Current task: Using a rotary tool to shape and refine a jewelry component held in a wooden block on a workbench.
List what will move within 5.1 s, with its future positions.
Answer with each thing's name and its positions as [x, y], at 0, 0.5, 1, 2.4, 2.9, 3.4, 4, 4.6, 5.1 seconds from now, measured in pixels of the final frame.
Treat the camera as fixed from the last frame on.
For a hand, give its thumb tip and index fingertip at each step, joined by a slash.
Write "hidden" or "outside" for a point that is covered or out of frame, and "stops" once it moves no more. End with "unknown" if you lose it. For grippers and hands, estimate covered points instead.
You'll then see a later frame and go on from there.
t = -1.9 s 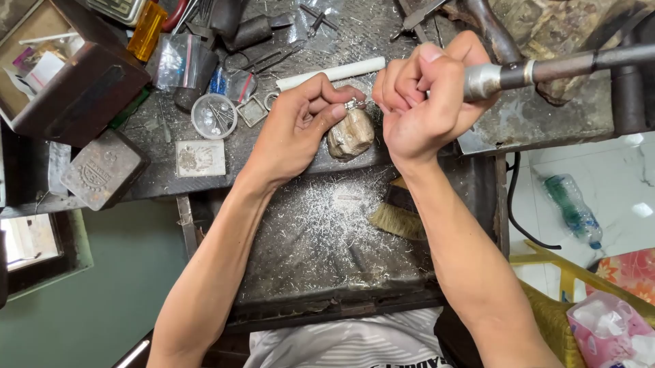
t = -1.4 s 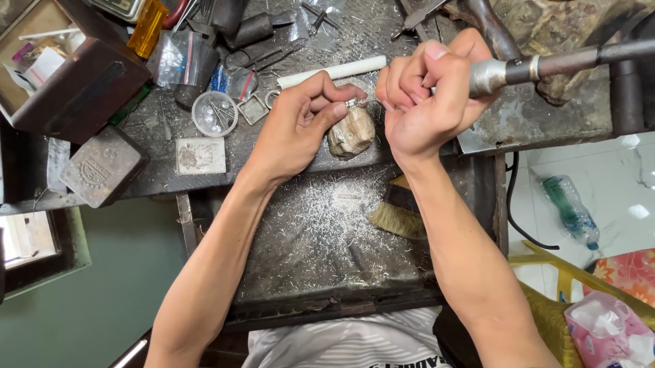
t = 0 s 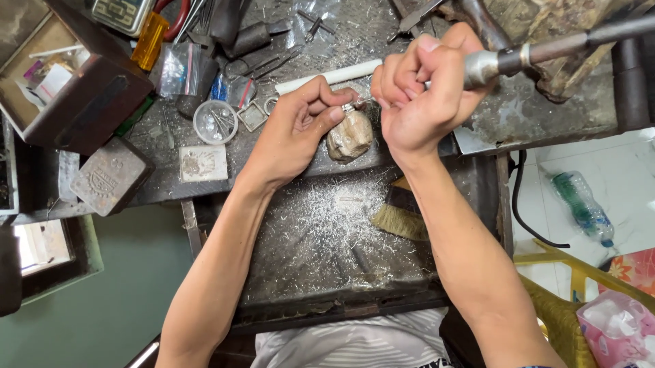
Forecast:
flex-shaft rotary tool handpiece: [481, 67] [475, 60] [479, 63] [539, 131] [551, 128] [538, 128] [504, 136] [503, 135] [506, 129]
silver ring with setting: [348, 107] [347, 108] [349, 106] [308, 151] stops
left hand: [346, 112]/[338, 114] [345, 110]/[333, 115] [344, 112]/[336, 114] [342, 6]/outside outside [359, 196]/[358, 158] [368, 198]/[364, 182] [365, 185]/[370, 187] [354, 215]/[353, 216]
right hand: [424, 47]/[439, 73] [417, 42]/[433, 71] [423, 41]/[438, 75] [489, 111]/[492, 140] [498, 108]/[500, 137] [489, 109]/[489, 139] [453, 125]/[459, 152] [457, 127]/[462, 150] [462, 119]/[467, 144]

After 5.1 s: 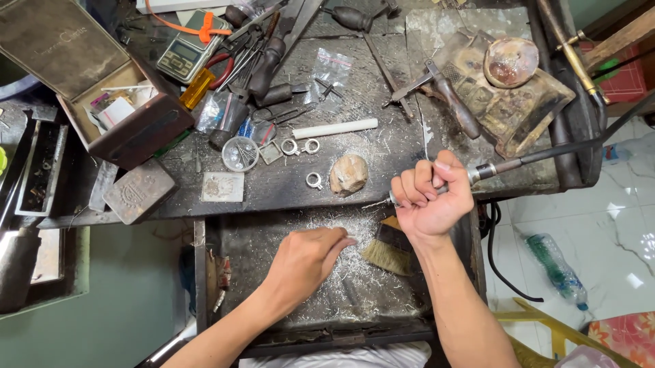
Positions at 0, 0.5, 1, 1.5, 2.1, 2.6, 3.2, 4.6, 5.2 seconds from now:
flex-shaft rotary tool handpiece: [472, 175] [474, 174] [475, 172] [469, 175] [474, 171] [467, 108] [489, 123] [458, 145] [454, 146]
silver ring with setting: [313, 180] [313, 180] [313, 180] [313, 180] [313, 180] [313, 180] [313, 180] [346, 154] [345, 156]
left hand: [350, 240]/[348, 242] [297, 179]/[278, 164] [297, 189]/[298, 169] [306, 250]/[307, 216] [311, 234]/[322, 226] [326, 131]/[326, 131] [314, 150]/[316, 143] [341, 156]/[346, 152] [339, 157]/[342, 157]
right hand: [439, 165]/[443, 185] [440, 164]/[444, 184] [441, 162]/[445, 182] [431, 167]/[438, 188] [436, 157]/[440, 183] [439, 77]/[433, 106] [460, 92]/[454, 124] [422, 116]/[422, 145] [417, 117]/[419, 145]

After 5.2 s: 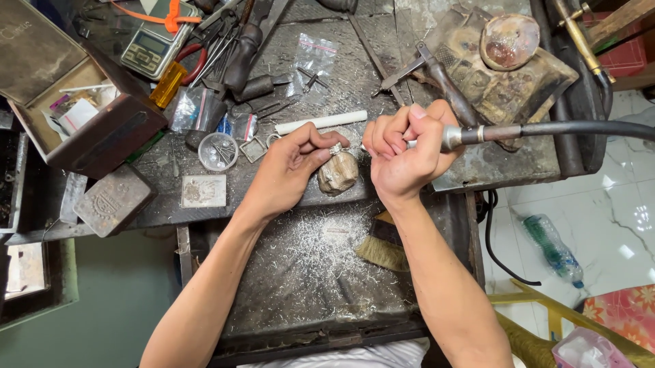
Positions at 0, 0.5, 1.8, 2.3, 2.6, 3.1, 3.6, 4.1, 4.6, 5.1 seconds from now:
flex-shaft rotary tool handpiece: [452, 137] [452, 137] [446, 133] [442, 135] [441, 137] [440, 135] [439, 132] [437, 127] [465, 130] [467, 102]
right hand: [411, 106]/[415, 136] [410, 106]/[414, 137] [401, 105]/[407, 135] [397, 105]/[405, 137] [395, 109]/[404, 139] [395, 109]/[403, 137] [392, 104]/[400, 135] [392, 105]/[405, 130] [423, 108]/[430, 132] [433, 76]/[434, 103]

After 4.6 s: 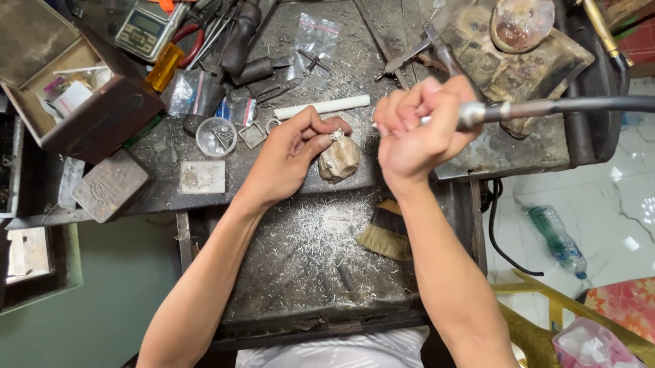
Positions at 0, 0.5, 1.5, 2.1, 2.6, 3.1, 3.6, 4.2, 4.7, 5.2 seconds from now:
flex-shaft rotary tool handpiece: [471, 114] [475, 85] [457, 110] [445, 90] [445, 99] [444, 110] [443, 116] [442, 121] [447, 123] [475, 131]
right hand: [428, 91]/[435, 117] [439, 58]/[440, 87] [414, 86]/[423, 113] [399, 75]/[411, 103] [402, 81]/[411, 108] [400, 87]/[413, 117] [397, 92]/[410, 120] [395, 98]/[407, 121] [403, 97]/[414, 125] [430, 102]/[433, 132]

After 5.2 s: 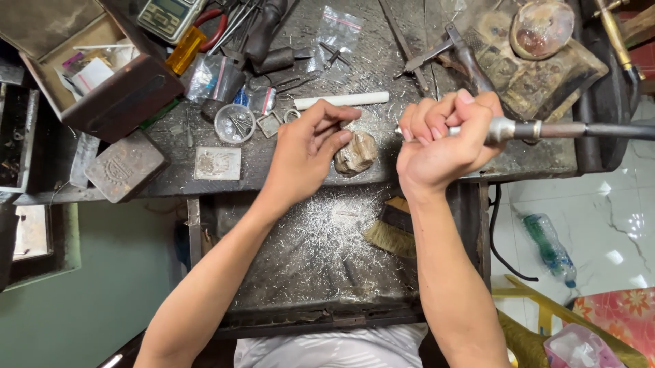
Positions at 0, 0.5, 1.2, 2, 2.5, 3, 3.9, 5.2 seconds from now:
flex-shaft rotary tool handpiece: [499, 130] [514, 139] [516, 140] [493, 80] [489, 78] [517, 104] [511, 114] [495, 121]
silver ring with setting: [346, 129] [333, 141] [333, 141] [333, 141] [333, 141] [336, 141] [349, 132] [360, 126]
left hand: [350, 135]/[353, 122] [308, 155]/[311, 138] [184, 181]/[213, 145] [210, 172]/[217, 163] [333, 246]/[320, 245] [291, 155]/[341, 129] [348, 135]/[357, 122] [352, 135]/[351, 131]
right hand: [457, 99]/[457, 128] [473, 102]/[470, 134] [474, 111]/[472, 140] [456, 58]/[461, 81] [454, 52]/[462, 80] [474, 72]/[473, 104] [470, 82]/[472, 113] [452, 93]/[458, 119]

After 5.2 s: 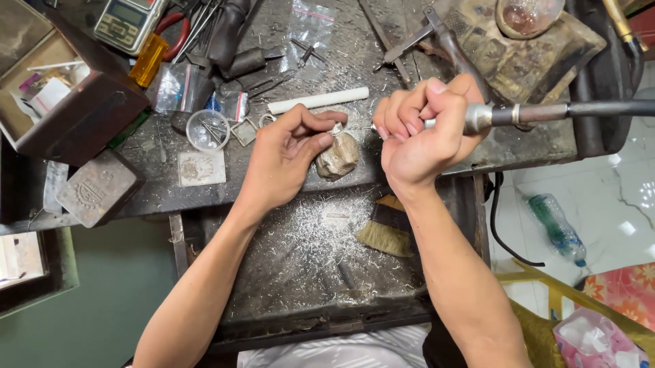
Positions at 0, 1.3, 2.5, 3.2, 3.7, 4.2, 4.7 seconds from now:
flex-shaft rotary tool handpiece: [478, 117] [449, 116] [467, 126] [456, 124] [458, 122] [458, 121] [455, 114]
right hand: [429, 88]/[438, 116] [399, 91]/[412, 116] [420, 94]/[428, 124] [410, 95]/[420, 122] [410, 94]/[420, 122] [408, 92]/[421, 120] [404, 86]/[417, 114]

